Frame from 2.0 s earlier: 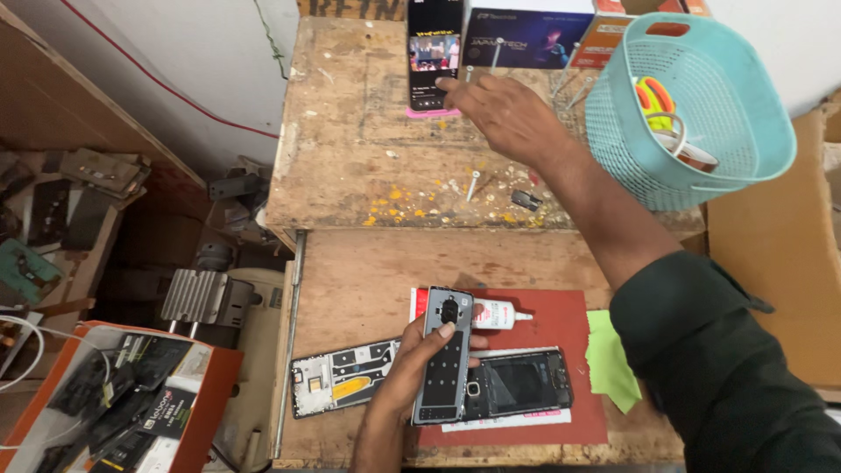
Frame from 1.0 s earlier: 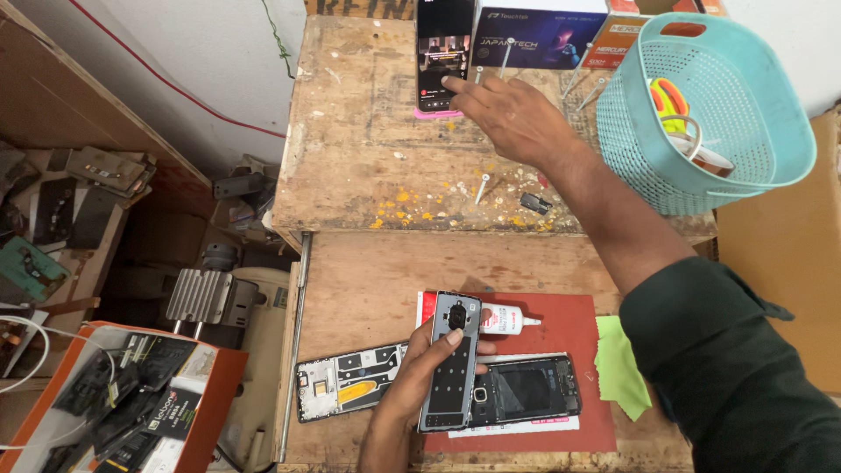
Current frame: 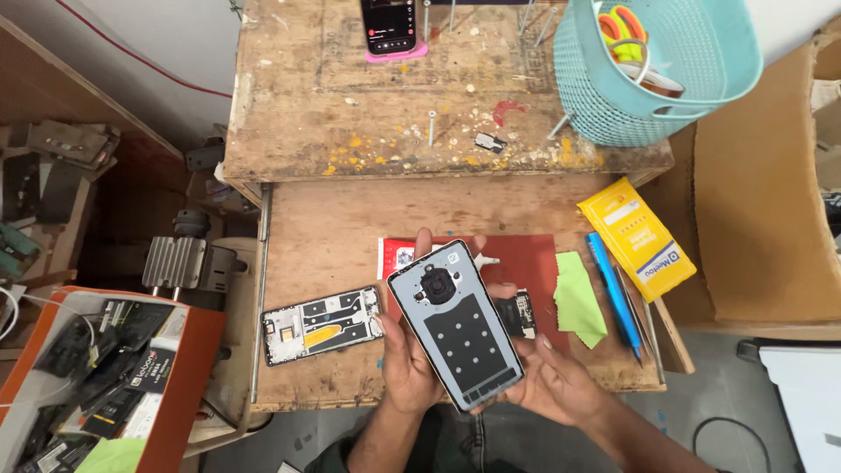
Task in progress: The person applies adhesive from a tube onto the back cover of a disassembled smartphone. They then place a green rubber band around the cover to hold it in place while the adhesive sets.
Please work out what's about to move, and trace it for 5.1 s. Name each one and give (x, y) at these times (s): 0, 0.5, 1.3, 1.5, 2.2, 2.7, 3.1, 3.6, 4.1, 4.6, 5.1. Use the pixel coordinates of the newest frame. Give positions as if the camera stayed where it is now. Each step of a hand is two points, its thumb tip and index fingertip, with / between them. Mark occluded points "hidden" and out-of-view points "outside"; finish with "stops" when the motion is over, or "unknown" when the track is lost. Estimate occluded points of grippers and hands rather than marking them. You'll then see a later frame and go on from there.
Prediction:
cream phone back cover with grey inner side: (455, 326) (496, 374) (546, 314) (522, 307) (486, 331) stops
left hand: (374, 316)/(426, 234) (402, 375)/(476, 279) (298, 294)/(269, 275) (334, 286)/(280, 257) (403, 313)/(397, 265) (436, 377)/(420, 304) (436, 375)/(420, 306) (434, 371)/(429, 312) (433, 372)/(435, 319) (434, 372)/(442, 317) (436, 374)/(443, 314)
right hand: (543, 339)/(483, 354) (556, 373)/(474, 388) (571, 371)/(563, 317) (544, 350)/(533, 303) (514, 362)/(492, 330) (511, 364)/(492, 332) (512, 363)/(491, 331) (510, 363)/(489, 331) (513, 365)/(491, 334) (515, 359)/(489, 331) (524, 361)/(507, 328)

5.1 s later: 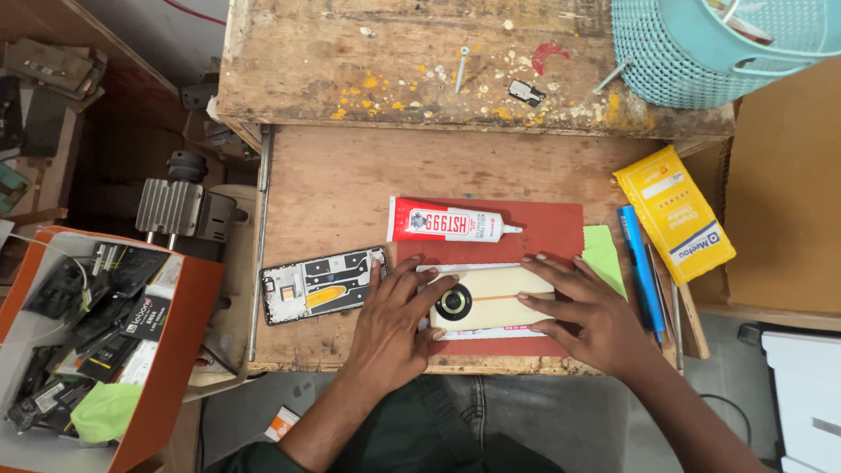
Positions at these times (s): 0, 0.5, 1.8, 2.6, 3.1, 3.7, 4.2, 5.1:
cream phone back cover with grey inner side: (495, 298) (498, 296) (501, 311) (509, 316) (520, 312) (520, 316) (520, 312) (508, 317)
left hand: (440, 341)/(453, 278) (454, 332)/(454, 282) (469, 333)/(464, 288) (493, 338)/(487, 306) (536, 313)/(527, 294) (534, 319)/(527, 302) (538, 316)/(523, 299) (513, 308)/(511, 295)
right hand: (536, 332)/(520, 297) (544, 323)/(524, 297) (544, 323)/(551, 280) (548, 315)/(547, 301) (567, 305)/(555, 289) (563, 308)/(555, 288) (566, 302)/(557, 282) (564, 328)/(563, 302)

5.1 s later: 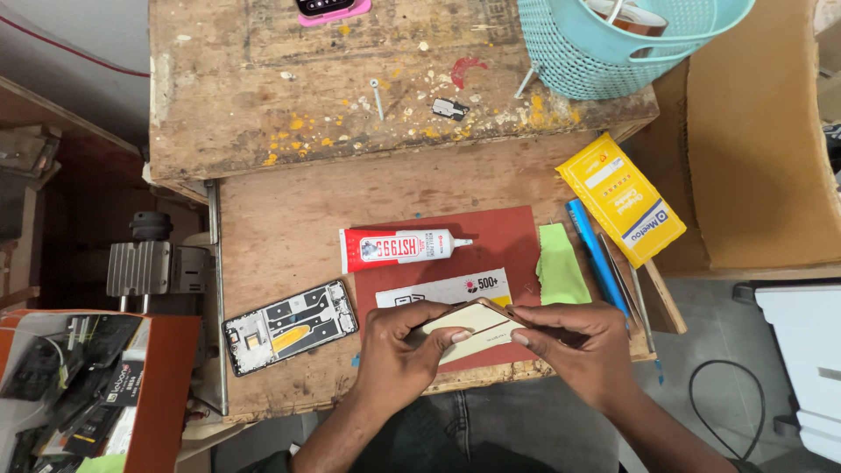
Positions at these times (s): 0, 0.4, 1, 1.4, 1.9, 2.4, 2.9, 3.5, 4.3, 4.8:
cream phone back cover with grey inner side: (463, 335) (462, 341) (461, 346) (457, 367) (465, 366) (463, 358) (464, 353) (471, 317) (475, 284) (455, 298)
left hand: (461, 328)/(459, 315) (458, 330)/(459, 322) (458, 332)/(460, 325) (454, 328)/(464, 328) (459, 331)/(469, 332) (463, 343)/(463, 337) (463, 357)/(456, 341) (448, 365)/(435, 341) (451, 327)/(453, 305) (418, 321)/(420, 296)
right hand: (521, 336)/(519, 309) (528, 335)/(515, 315) (525, 340)/(514, 316) (528, 352)/(515, 331) (521, 352)/(515, 344) (527, 344)/(510, 334) (498, 335)/(494, 314) (480, 275)/(479, 261) (448, 269)/(449, 260) (387, 299)/(388, 290)

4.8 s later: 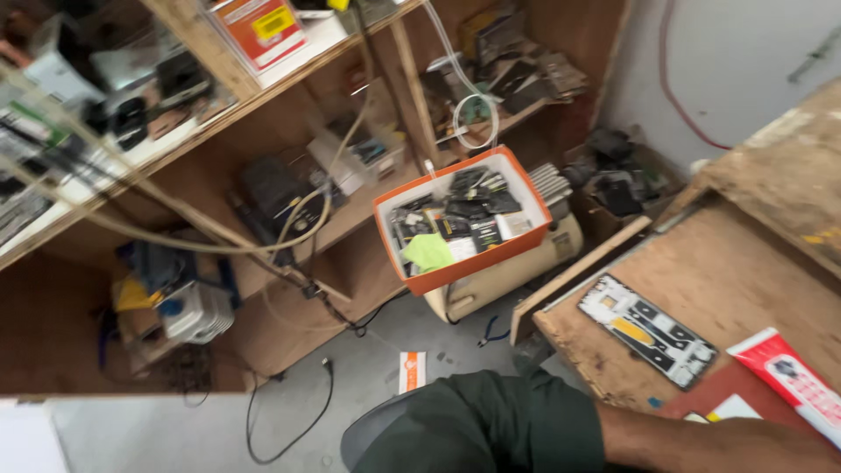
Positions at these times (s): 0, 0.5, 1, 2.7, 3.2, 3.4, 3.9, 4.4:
right hand: (663, 415)/(669, 409) (635, 392)/(641, 388) outside outside outside outside outside outside

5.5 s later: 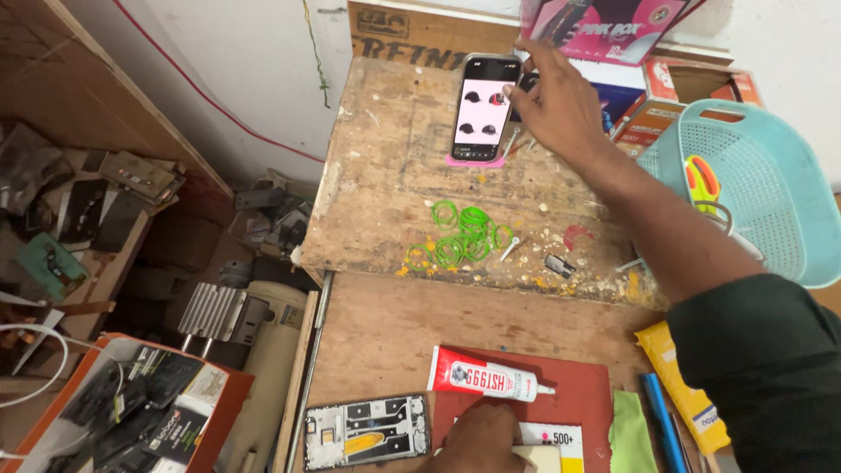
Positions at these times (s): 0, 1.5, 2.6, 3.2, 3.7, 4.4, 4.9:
cream phone back cover with grey inner side: (532, 460) (531, 466) (531, 470) (514, 466) outside outside outside
single green rubber band: hidden hidden (514, 214) (566, 242) (542, 393) outside outside
left hand: (523, 472)/(514, 444) outside/(513, 452) outside/(514, 450) (530, 458)/(515, 438) (487, 459)/(484, 458) outside outside
right hand: (511, 93)/(524, 45) (491, 210)/(487, 200) (527, 215)/(518, 210) (589, 246)/(585, 239) (556, 392)/(550, 383) outside outside

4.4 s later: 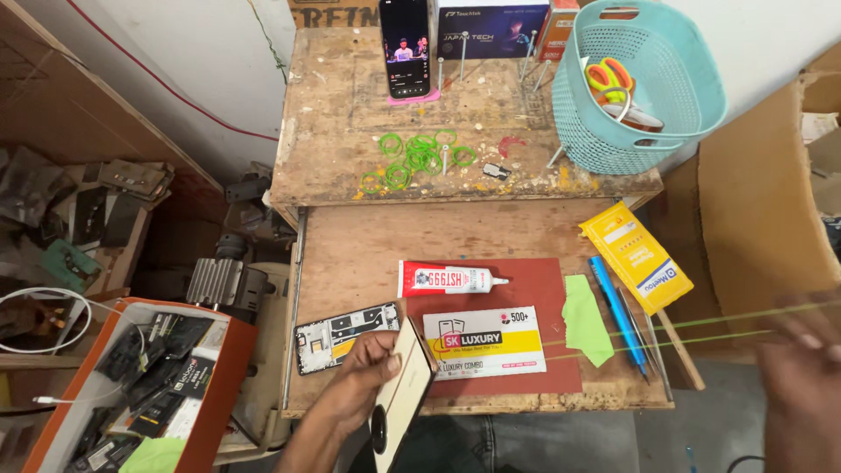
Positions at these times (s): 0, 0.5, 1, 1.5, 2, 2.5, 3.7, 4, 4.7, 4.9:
cream phone back cover with grey inner side: (401, 394) (466, 412) (472, 401) (481, 401) (486, 401) (490, 414) (438, 363) (465, 371) (481, 374) (468, 370)
single green rubber band: (683, 332) (553, 391) (529, 392) (534, 391) (536, 391) (533, 388) (612, 422) (650, 421) (500, 363) (490, 350)
left hand: (402, 363)/(421, 361) (469, 397)/(469, 391) (472, 396)/(470, 384) (478, 404)/(477, 386) (479, 405)/(483, 388) (503, 415)/(493, 385) (434, 323)/(438, 313) (457, 339)/(460, 327) (484, 358)/(486, 344) (472, 339)/(471, 325)
right hand: (774, 332)/(763, 299) (530, 405)/(522, 370) (512, 403)/(511, 382) (518, 399)/(514, 382) (519, 399)/(516, 380) (520, 391)/(517, 377) (772, 447)/(718, 412) (796, 465)/(654, 359) (527, 392)/(517, 382) (574, 410)/(585, 417)

